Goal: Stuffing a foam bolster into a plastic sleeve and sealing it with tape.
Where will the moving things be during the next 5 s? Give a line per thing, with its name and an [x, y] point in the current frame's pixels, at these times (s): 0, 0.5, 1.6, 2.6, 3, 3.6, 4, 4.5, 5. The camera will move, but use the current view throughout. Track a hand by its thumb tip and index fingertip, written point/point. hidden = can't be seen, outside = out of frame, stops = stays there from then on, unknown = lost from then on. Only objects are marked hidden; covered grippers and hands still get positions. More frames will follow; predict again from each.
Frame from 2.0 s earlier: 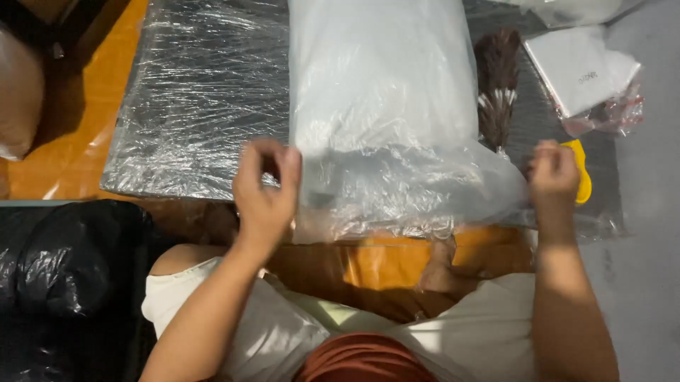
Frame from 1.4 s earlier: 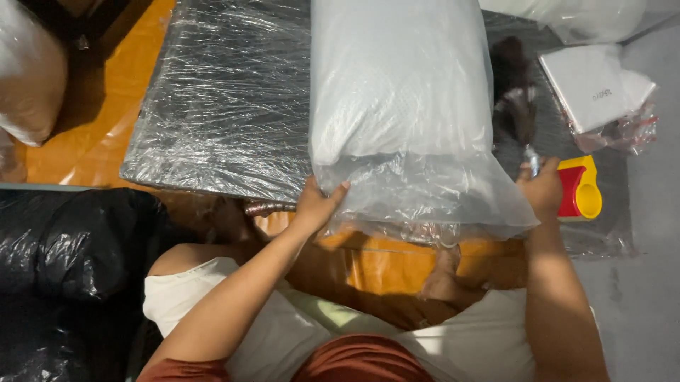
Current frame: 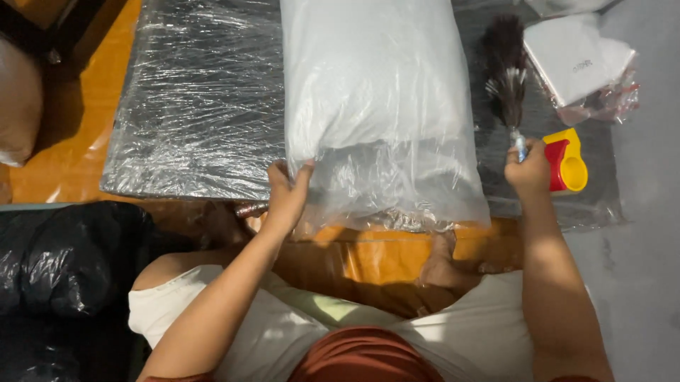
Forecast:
brown feather duster with blue handle: [509, 87] [486, 97] stops
vacuum hose with grey nozzle: [420, 222] [420, 222] [415, 224] [351, 198] [389, 189] [407, 195] [370, 191] [381, 203] [380, 215]
left hand: [313, 160]/[285, 160] [332, 191]/[334, 174] [310, 167]/[309, 149] [296, 173]/[296, 150] [321, 193]/[321, 169] [332, 176]/[333, 168] [332, 169]/[336, 162] [335, 172]/[341, 157] [334, 162]/[338, 161]
right hand: [513, 147]/[525, 143] [467, 207]/[465, 218] [422, 249]/[428, 235] [352, 231]/[355, 196] [384, 221]/[392, 181] [396, 228]/[407, 191] [373, 206]/[375, 205] [374, 191]/[384, 171] [363, 186]/[371, 171]

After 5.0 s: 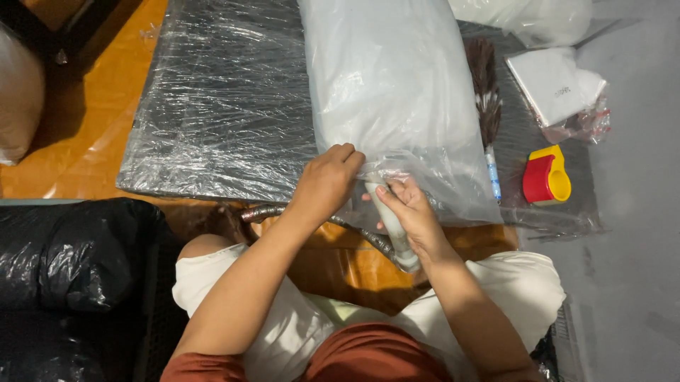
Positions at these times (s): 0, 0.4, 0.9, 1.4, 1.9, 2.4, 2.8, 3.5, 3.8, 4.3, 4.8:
vacuum hose with grey nozzle: [390, 218] [384, 221] [382, 223] [388, 222] [387, 219] [379, 222] [377, 222] [368, 222] stops
left hand: [352, 165]/[356, 164] [345, 170]/[356, 161] [344, 171]/[353, 164] [354, 163]/[358, 164] [358, 178]/[348, 157] [339, 183]/[334, 163] [338, 184]/[334, 170] [341, 181]/[345, 153] [344, 177]/[350, 165] [338, 185]/[349, 167] [342, 194]/[354, 174]
right hand: [378, 189]/[383, 176] [373, 190]/[375, 175] [371, 193]/[370, 190] [380, 186]/[385, 187] [382, 188]/[387, 182] [369, 190]/[380, 183] [374, 190]/[385, 177] [374, 184]/[374, 182] [377, 176]/[376, 175] [374, 195]/[383, 191] [376, 185]/[387, 181]

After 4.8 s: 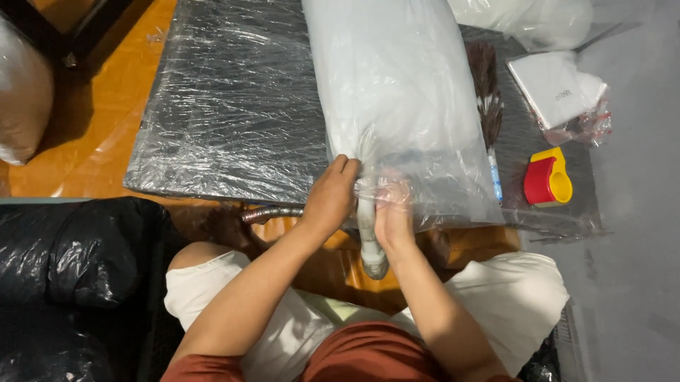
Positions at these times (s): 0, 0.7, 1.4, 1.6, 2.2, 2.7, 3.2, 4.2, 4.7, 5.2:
white pillow in clear plastic sleeve: [393, 89] [394, 85] [413, 78] [418, 79] [416, 80] [415, 83] [402, 80] [405, 85] [398, 84] [395, 82]
vacuum hose with grey nozzle: [367, 221] [364, 198] [382, 200] [387, 204] [393, 209] [389, 210] [392, 208] [389, 215] stops
left hand: [344, 192]/[356, 172] [347, 193]/[356, 175] [354, 218]/[357, 199] [346, 183]/[346, 193] [394, 185]/[371, 187] [400, 187]/[380, 186] [399, 187]/[383, 183] [398, 191]/[380, 181] stops
right hand: [378, 182]/[389, 178] [362, 178]/[370, 172] [379, 152]/[394, 162] [378, 157]/[384, 158] [391, 171]/[392, 184] [396, 172]/[397, 174] [393, 176]/[402, 164] [474, 178]/[452, 177] [446, 184]/[431, 180] [410, 183]/[420, 171]

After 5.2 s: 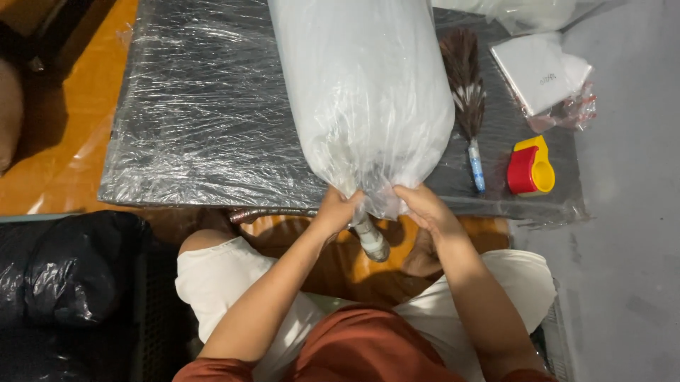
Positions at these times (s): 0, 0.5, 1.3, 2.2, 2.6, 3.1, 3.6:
white pillow in clear plastic sleeve: [363, 83] [364, 81] [359, 69] [366, 60] [369, 64] [367, 65] [364, 72]
left hand: [367, 194]/[352, 185] [373, 191]/[355, 180] [369, 200]/[347, 182] [362, 218]/[347, 191] [376, 247]/[355, 211] [336, 146]/[305, 129] [314, 154]/[301, 136]
right hand: [384, 185]/[396, 170] [372, 175]/[374, 173] [339, 180]/[361, 183] [334, 178]/[338, 178] [340, 182]/[344, 182] [339, 186]/[341, 179] [340, 181]/[344, 184]

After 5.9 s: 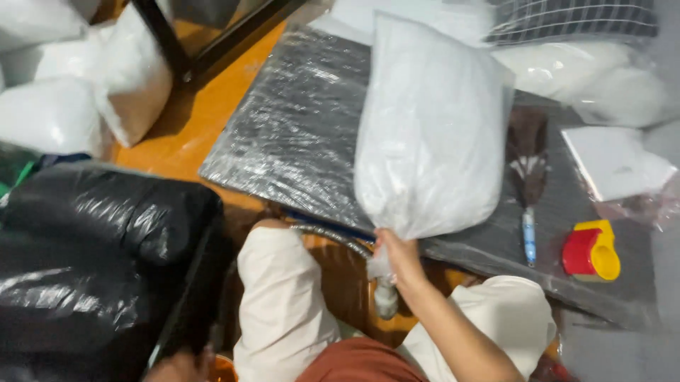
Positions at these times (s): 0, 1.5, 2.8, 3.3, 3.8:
white pillow in clear plastic sleeve: [430, 129] [449, 131] [436, 135] stops
vacuum hose with grey nozzle: [385, 282] [390, 270] [392, 223] [389, 249] [391, 245]
left hand: [206, 319]/[184, 326] [436, 150]/[413, 118] [512, 194]/[532, 198] unknown
right hand: [379, 233]/[380, 233] [381, 231]/[378, 236] [375, 241]/[375, 239] [371, 239]/[376, 248] [375, 242]/[376, 236]

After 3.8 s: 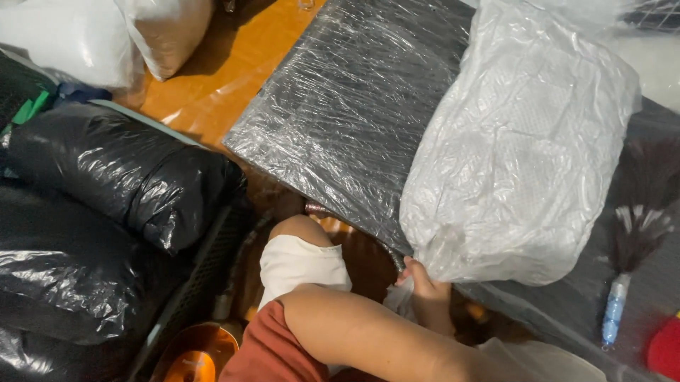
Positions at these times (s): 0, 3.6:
vacuum hose with grey nozzle: [430, 271] [411, 299]
right hand: [411, 262]/[414, 254] [407, 251]/[402, 264]

